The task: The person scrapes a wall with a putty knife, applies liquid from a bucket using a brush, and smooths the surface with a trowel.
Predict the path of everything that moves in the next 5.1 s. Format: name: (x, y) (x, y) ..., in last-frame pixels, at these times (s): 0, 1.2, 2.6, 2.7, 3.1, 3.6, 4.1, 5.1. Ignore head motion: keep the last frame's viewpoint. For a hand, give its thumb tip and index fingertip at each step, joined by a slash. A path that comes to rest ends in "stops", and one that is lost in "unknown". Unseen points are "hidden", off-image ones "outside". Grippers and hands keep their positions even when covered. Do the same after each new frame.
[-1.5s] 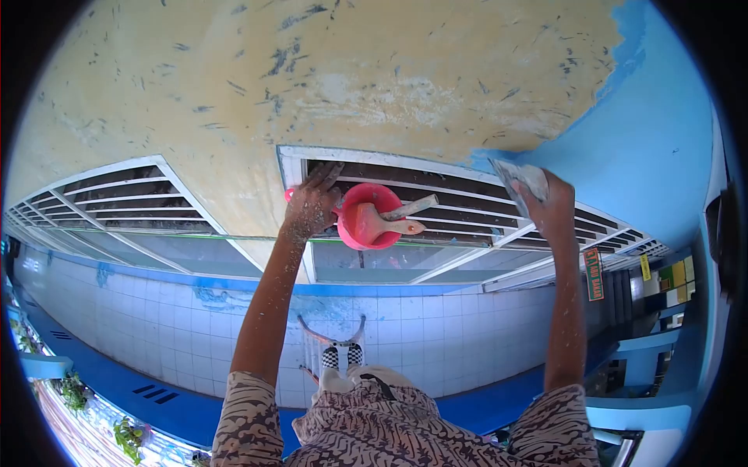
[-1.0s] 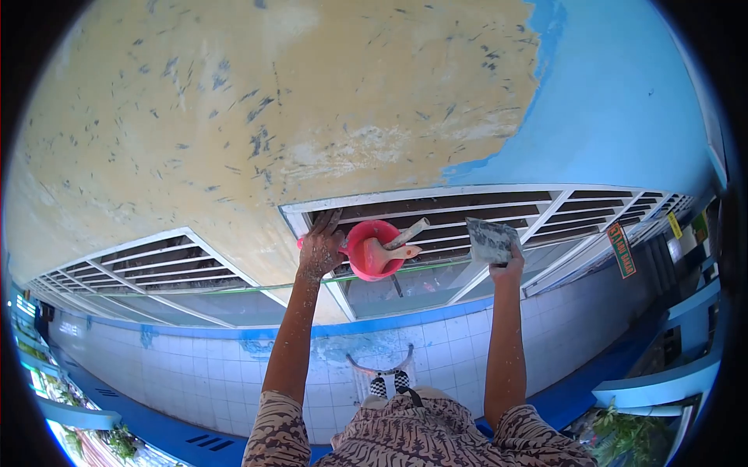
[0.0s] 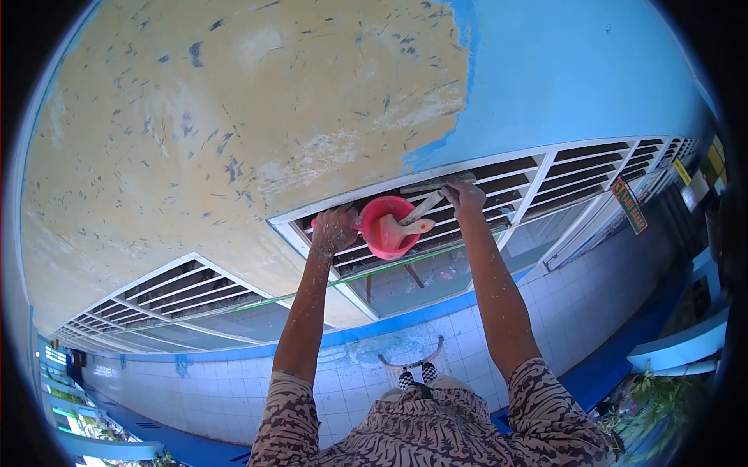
wide wooden-handled paintbrush: (401, 231) (404, 218) (449, 227) (449, 220) (433, 229) (438, 227) (433, 234) (442, 243)
small pink bucket with handle: (389, 228) (396, 232) (405, 226) stops
left hand: (352, 231)/(351, 219) (366, 230)/(370, 211) (378, 217)/(375, 214) (376, 220)/(374, 218) (377, 218)/(373, 217) (377, 218)/(374, 217) (375, 222)/(372, 217) (375, 224)/(371, 216)
right hand: (450, 181)/(454, 177) (385, 216)/(398, 219) (438, 234)/(441, 228) (438, 233)/(439, 225) (420, 240)/(432, 232) (430, 238)/(434, 230) (429, 252)/(430, 245) (452, 257)/(442, 249)

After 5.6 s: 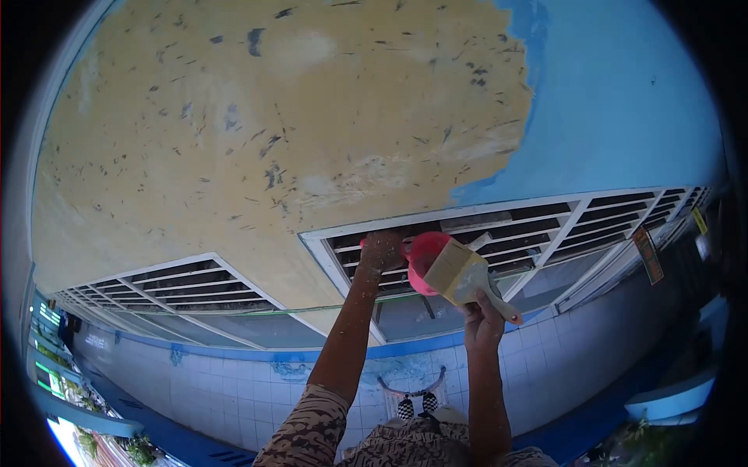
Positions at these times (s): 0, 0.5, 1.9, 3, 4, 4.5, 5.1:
wide wooden-handled paintbrush: (470, 280) (464, 278) (538, 219) (615, 185) (542, 94) outside hidden
right hand: (481, 291)/(484, 276) (458, 283)/(470, 271) (530, 225)/(540, 218) (599, 183)/(608, 178) (534, 91)/(544, 68) (477, 9)/outside unknown

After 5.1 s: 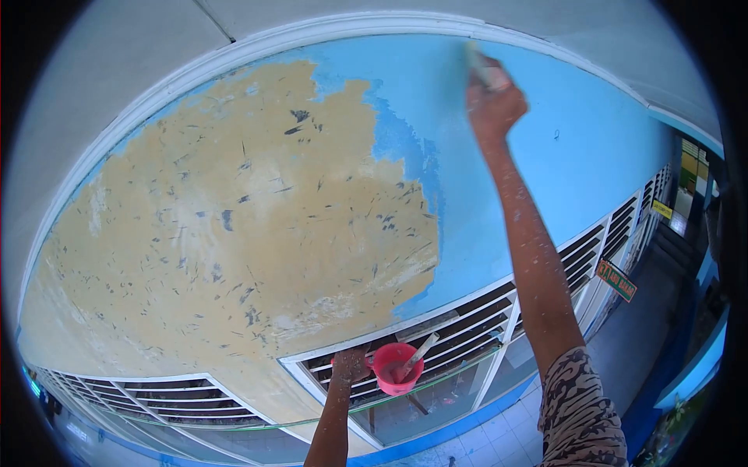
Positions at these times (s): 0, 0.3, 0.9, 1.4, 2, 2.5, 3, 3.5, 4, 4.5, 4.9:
wide wooden-handled paintbrush: (485, 68) (289, 70) (439, 187) (553, 159) (556, 152) (436, 251) (551, 241) (517, 276) (415, 344) (402, 352) (403, 373)
right hand: (469, 75)/(478, 57) (281, 90)/(289, 64) (435, 207)/(424, 189) (534, 165)/(538, 157) (553, 151)/(560, 149) (449, 259)/(443, 242) (543, 241)/(551, 237) (515, 279)/(520, 273) (427, 338)/(426, 331) (405, 350)/(407, 344) (405, 375)/(412, 365)

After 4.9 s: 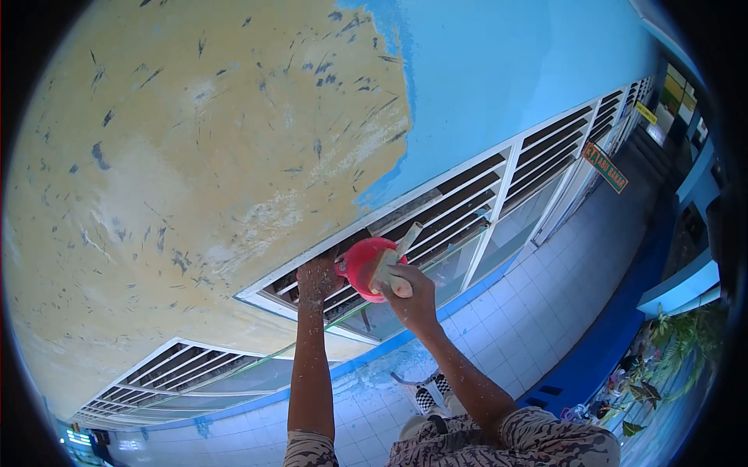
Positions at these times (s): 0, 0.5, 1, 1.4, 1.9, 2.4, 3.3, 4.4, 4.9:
wide grey scraper blade: (404, 211) (404, 211) (404, 211) (407, 215) (491, 251) (474, 248) (369, 181) (375, 194) (387, 196)
left hand: (342, 273)/(337, 238) (339, 274)/(337, 237) (343, 274)/(337, 238) (341, 275)/(338, 239) (344, 273)/(337, 236) (340, 276)/(335, 240) (331, 276)/(329, 248) stops
right hand: (387, 282)/(394, 268) (436, 273)/(440, 262) (410, 199)/(441, 191) (413, 200)/(426, 194) (497, 248)/(503, 238) (477, 246)/(482, 226) (390, 165)/(379, 139) (392, 182)/(389, 158) (402, 176)/(401, 154)

